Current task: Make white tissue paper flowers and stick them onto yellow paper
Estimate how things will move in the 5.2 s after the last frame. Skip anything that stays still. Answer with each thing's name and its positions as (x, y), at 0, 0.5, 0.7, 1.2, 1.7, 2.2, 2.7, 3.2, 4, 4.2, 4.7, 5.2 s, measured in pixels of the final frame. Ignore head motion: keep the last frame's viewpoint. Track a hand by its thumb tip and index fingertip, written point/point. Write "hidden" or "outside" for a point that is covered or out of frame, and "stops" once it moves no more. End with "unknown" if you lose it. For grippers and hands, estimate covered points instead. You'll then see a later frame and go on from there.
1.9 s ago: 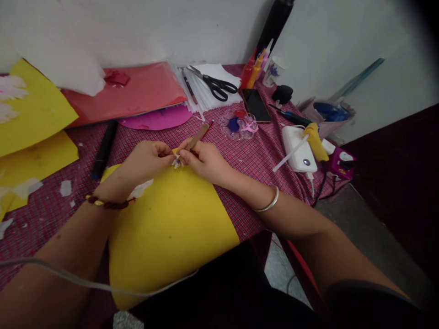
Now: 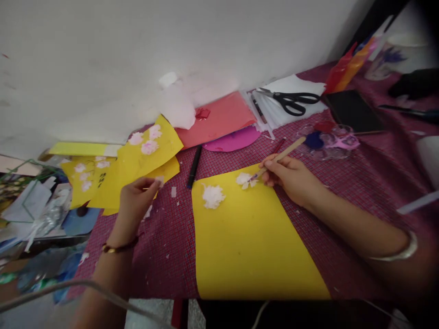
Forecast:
wooden craft stick: (277, 159) (283, 173) (280, 175) (283, 173) (314, 149) (297, 152) (270, 165) (261, 168) (282, 158) (284, 158) stops
small white tissue piece: (160, 181) (237, 179) (237, 181) (233, 181) (259, 155) (261, 165) (254, 183) (248, 180) hidden hidden hidden hidden
left hand: (163, 181)/(162, 185) (243, 186)/(238, 182) (243, 187)/(238, 183) (228, 175)/(233, 181) (258, 158)/(255, 160) (258, 167)/(258, 160) (237, 162)/(235, 164) (239, 167)/(239, 171) (121, 197)/(123, 186) (130, 207)/(132, 201) (145, 195)/(144, 196) (215, 186)/(212, 185)
right hand: (263, 161)/(263, 166) (260, 177)/(254, 180) (258, 180)/(253, 183) (263, 175)/(256, 176) (303, 144)/(283, 148) (284, 147)/(273, 154) (255, 173)/(254, 180) (251, 176)/(248, 177) (272, 157)/(267, 162) (272, 157)/(269, 162) (271, 158)/(267, 163) (268, 162)/(262, 166)

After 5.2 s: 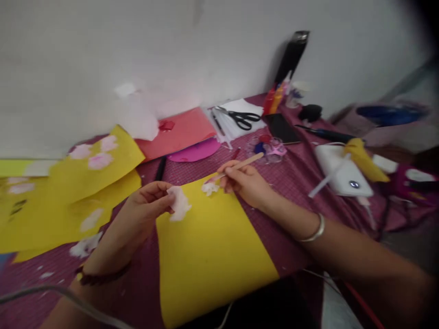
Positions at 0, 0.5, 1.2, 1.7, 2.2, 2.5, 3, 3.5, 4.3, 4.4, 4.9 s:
wooden craft stick: (237, 166) (235, 179) (231, 202) (240, 188) (241, 186) (236, 196) (239, 184) (246, 167) (228, 172) (228, 171) (234, 169)
white tissue square: (178, 199) (208, 208) (212, 220) (216, 198) (198, 201) (198, 199) (198, 197) (218, 180) (217, 185) stops
white tissue square: (180, 209) (205, 212) (210, 225) (224, 261) stops
left hand: (179, 196)/(175, 195) (204, 203)/(200, 215) (211, 208)/(208, 216) (220, 226)/(221, 217) (204, 204)/(198, 202) (207, 204)/(202, 199) (192, 191)/(194, 195) (213, 185)/(217, 182) (206, 195)/(212, 193) (209, 194)/(212, 194) (201, 186)/(208, 187)
right hand: (224, 168)/(221, 172) (221, 183)/(218, 189) (207, 212)/(214, 203) (215, 198)/(220, 189) (220, 190)/(216, 188) (216, 202)/(209, 204) (224, 185)/(216, 191) (237, 157)/(221, 173) (227, 165)/(227, 171) (228, 165)/(227, 171) (221, 171)/(224, 177)

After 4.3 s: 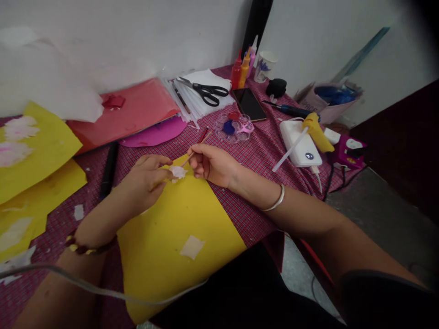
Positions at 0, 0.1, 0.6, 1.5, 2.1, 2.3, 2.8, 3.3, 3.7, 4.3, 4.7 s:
wooden craft stick: (191, 154) (191, 154) (196, 151) (196, 148) (193, 153) (188, 158) (188, 154) (197, 147) (195, 147) (192, 164) (196, 152)
white tissue square: (192, 247) (192, 247) (192, 247) (192, 247) (192, 247) (192, 247) (192, 247) (192, 247) (197, 243) (159, 187) (155, 180)
left hand: (170, 183)/(176, 181) (173, 182)/(176, 182) (162, 174)/(172, 174) (167, 177)/(174, 177) (170, 173)/(173, 175) (171, 173)/(171, 176) (153, 175)/(154, 171) (187, 240)/(186, 222) (191, 238)/(191, 242) (165, 193)/(165, 192) (141, 165)/(154, 175)
right hand: (190, 147)/(190, 153) (191, 147)/(190, 153) (181, 154)/(185, 160) (183, 148)/(186, 158) (179, 161)/(181, 165) (175, 170)/(176, 171) (175, 158)/(180, 163) (184, 143)/(187, 154) (181, 142)/(186, 154) (174, 175)/(175, 177) (183, 153)/(181, 158)

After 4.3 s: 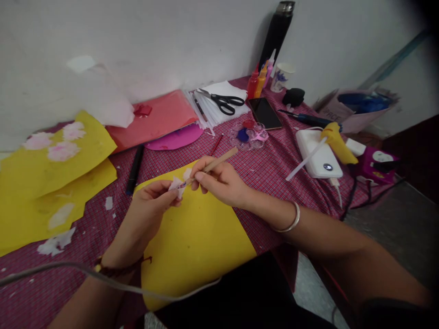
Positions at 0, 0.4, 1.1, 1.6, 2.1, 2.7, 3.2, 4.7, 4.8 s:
wooden craft stick: (208, 167) (213, 156) (218, 150) (218, 149) (211, 153) (194, 172) (214, 154) (214, 150) (211, 154)
white tissue square: (177, 186) (175, 180) (197, 158) (203, 169) (195, 175) hidden hidden hidden hidden
left hand: (182, 192)/(181, 191) (164, 165)/(174, 175) (194, 166)/(199, 162) (189, 181)/(189, 175) (188, 177)/(187, 179) (188, 175)/(186, 179) (82, 185)/(79, 168) (62, 192)/(63, 192) (67, 206)/(66, 204)
right hand: (192, 176)/(192, 178) (202, 157)/(199, 162) (210, 140)/(209, 148) (212, 140)/(211, 151) (197, 154)/(201, 163) (184, 181)/(191, 186) (206, 149)/(206, 156) (205, 150)/(203, 157) (205, 152)/(203, 158)

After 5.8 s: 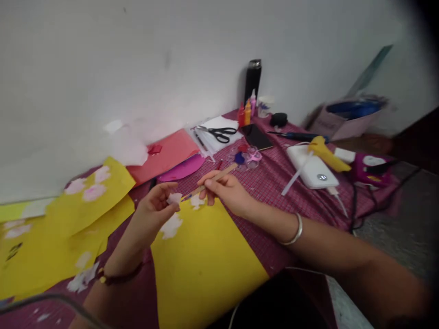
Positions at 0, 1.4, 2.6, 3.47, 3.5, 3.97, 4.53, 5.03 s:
wooden craft stick: (209, 183) (218, 175) (210, 181) (218, 174) stops
small white tissue piece: (174, 199) (185, 189) (198, 200) hidden hidden hidden hidden hidden
left hand: (184, 203)/(178, 186) (187, 188)/(188, 190) (186, 199)/(190, 198) (127, 210)/(129, 209) (118, 216)/(120, 214) (69, 264)/(71, 265) (89, 262)/(82, 262) (80, 253)/(77, 250)
right hand: (204, 180)/(200, 184) (208, 177)/(206, 177) (200, 191)/(203, 195) (209, 175)/(210, 180) (209, 176)/(210, 181) stops

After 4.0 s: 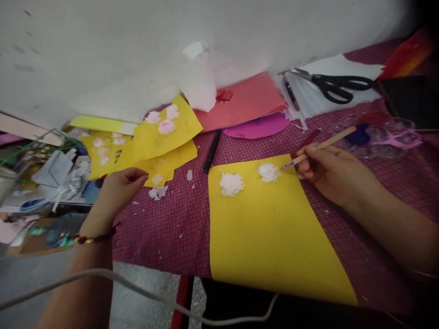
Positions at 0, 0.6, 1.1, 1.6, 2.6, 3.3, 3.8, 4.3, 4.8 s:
wooden craft stick: (318, 148) (315, 149) (319, 148) (316, 149) (342, 153) (337, 153) (348, 150) (343, 150) (328, 143)
small white tissue piece: (158, 179) (158, 179) (158, 179) (182, 173) (272, 152) (267, 151) (272, 154) (284, 156) (288, 164)
left hand: (149, 179)/(149, 180) (159, 183)/(154, 180) (154, 173)/(152, 170) unknown
right hand: (303, 148)/(299, 154) (301, 149)/(299, 156) (301, 148)/(300, 155) (299, 149)/(300, 155) (313, 150)/(303, 151) (319, 151)/(305, 150) (330, 146)/(314, 147) (323, 142)/(303, 150) (314, 138)/(306, 149)

